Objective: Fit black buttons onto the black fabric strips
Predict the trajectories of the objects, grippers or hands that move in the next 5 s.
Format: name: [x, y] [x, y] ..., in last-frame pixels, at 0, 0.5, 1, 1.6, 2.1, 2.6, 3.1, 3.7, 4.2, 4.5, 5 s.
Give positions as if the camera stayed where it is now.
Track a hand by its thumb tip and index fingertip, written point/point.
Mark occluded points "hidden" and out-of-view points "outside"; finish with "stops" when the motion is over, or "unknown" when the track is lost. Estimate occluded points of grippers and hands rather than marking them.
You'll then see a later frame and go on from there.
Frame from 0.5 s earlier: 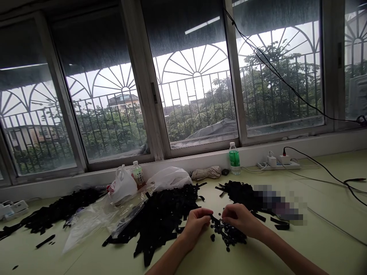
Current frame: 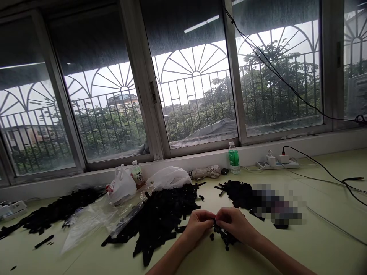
left hand: [215, 224]/[218, 219] [216, 223]/[218, 219] [217, 224]/[219, 219] [216, 225]/[219, 220] [219, 224]/[219, 221] [220, 225]/[219, 220] [219, 224]/[220, 221] [217, 221]/[217, 218] [211, 216]/[211, 213] stops

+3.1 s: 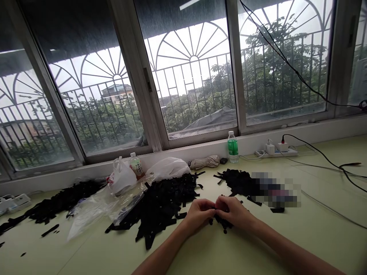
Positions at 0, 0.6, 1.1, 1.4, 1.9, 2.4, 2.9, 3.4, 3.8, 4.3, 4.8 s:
black fabric strip: [216, 213] [215, 210] [210, 206] [210, 206] [212, 205] [214, 208] [213, 209] [213, 209] [213, 206] [213, 203] [210, 202]
left hand: [217, 211]/[217, 207] [215, 207]/[215, 205] [209, 203]/[209, 200] [209, 203]/[209, 201] [211, 204]/[210, 200] [213, 206]/[214, 204] [213, 206]/[213, 204] [213, 206]/[212, 205] [213, 205]/[212, 203] [215, 206]/[212, 204] [213, 206]/[208, 205]
right hand: [219, 210]/[218, 211] [219, 206]/[218, 210] [222, 209]/[221, 212] [219, 210]/[218, 211] [218, 202]/[218, 206] [215, 204]/[215, 207] [214, 205]/[215, 208] [213, 205]/[214, 210] [213, 204]/[213, 205] [213, 205]/[212, 210] [211, 204]/[216, 217]

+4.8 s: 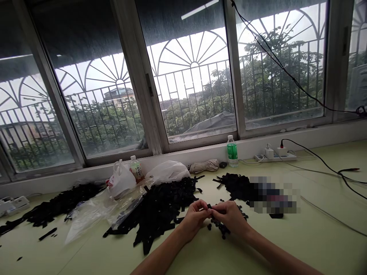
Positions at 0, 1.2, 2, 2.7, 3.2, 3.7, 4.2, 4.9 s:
black fabric strip: [209, 207] [209, 207] [210, 209] [211, 208] [210, 208] [212, 208] [179, 195] hidden
left hand: [212, 211]/[207, 210] [211, 211]/[206, 209] [211, 210]/[207, 208] [212, 212]/[209, 206] [212, 210]/[208, 207] [210, 207]/[209, 205] [179, 192]/[180, 190] [205, 215]/[211, 214]
right hand: [210, 209]/[214, 223] [209, 212]/[209, 218] [211, 209]/[210, 216] [212, 207]/[213, 217] [212, 207]/[212, 212] [226, 193]/[225, 195] [241, 188]/[240, 190] [236, 195]/[233, 199]

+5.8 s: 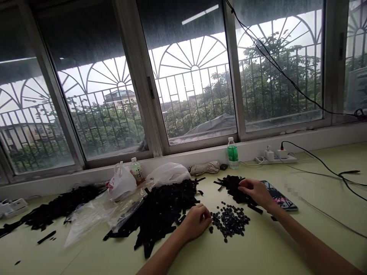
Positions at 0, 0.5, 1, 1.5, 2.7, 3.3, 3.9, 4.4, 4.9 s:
black fabric strip: hidden [245, 185] [238, 187] [217, 209] [216, 212] [219, 218] [216, 221] [215, 219] [213, 219]
left hand: [210, 220]/[210, 220] [207, 215]/[209, 217] [206, 213]/[210, 212] [214, 216]/[217, 217] [208, 210]/[212, 210] [216, 219]/[222, 220] [213, 215]/[216, 214] [212, 214]/[215, 215] [211, 215]/[213, 217]
right hand: [238, 188]/[239, 187] [243, 181]/[243, 183] [233, 188]/[234, 185] [218, 206]/[217, 207] [224, 218]/[221, 219] [220, 212]/[220, 215] [216, 213]/[216, 217] [216, 216]/[215, 216] [213, 215]/[218, 221]

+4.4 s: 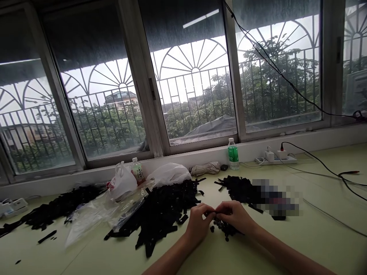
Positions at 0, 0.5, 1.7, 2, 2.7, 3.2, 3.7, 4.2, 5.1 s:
black fabric strip: [216, 218] [215, 218] [214, 217] [214, 217] [188, 199] hidden hidden hidden hidden
left hand: [213, 214]/[216, 214] [212, 215]/[215, 217] [212, 214]/[213, 218] [212, 214]/[214, 217] [187, 193]/[186, 194] [187, 204]/[193, 197] [209, 223]/[213, 223] [212, 221]/[213, 224] [212, 225]/[215, 224]
right hand: [217, 216]/[216, 215] [214, 214]/[219, 220] [214, 216]/[218, 220] [214, 217]/[217, 220] [242, 191]/[240, 192] [234, 200]/[233, 199] [235, 195]/[235, 199] [236, 190]/[233, 187] [228, 192]/[228, 199]

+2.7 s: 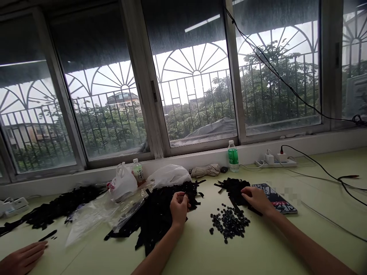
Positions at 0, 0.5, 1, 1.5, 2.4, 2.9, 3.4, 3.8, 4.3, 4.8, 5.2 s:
black fabric strip: hidden hidden hidden [236, 192] [229, 192] [226, 203] [222, 205] [221, 208] [216, 211] [221, 216] [222, 216]
left hand: [187, 195]/[186, 195] [187, 206]/[193, 198] [209, 225]/[212, 225] [211, 223]/[212, 225] [212, 227]/[214, 226] [212, 214]/[209, 214] [215, 215]/[213, 211] [216, 217]/[216, 215] [215, 215]/[213, 208] [210, 211]/[212, 211] [212, 213]/[215, 212]
right hand: [242, 194]/[240, 194] [234, 203]/[233, 201] [235, 198]/[235, 202] [236, 193]/[232, 189] [227, 195]/[227, 201] [223, 198]/[229, 209] [220, 203]/[226, 212] [217, 211]/[218, 215] [218, 214]/[217, 216] [220, 220]/[225, 227] [218, 221]/[225, 226]

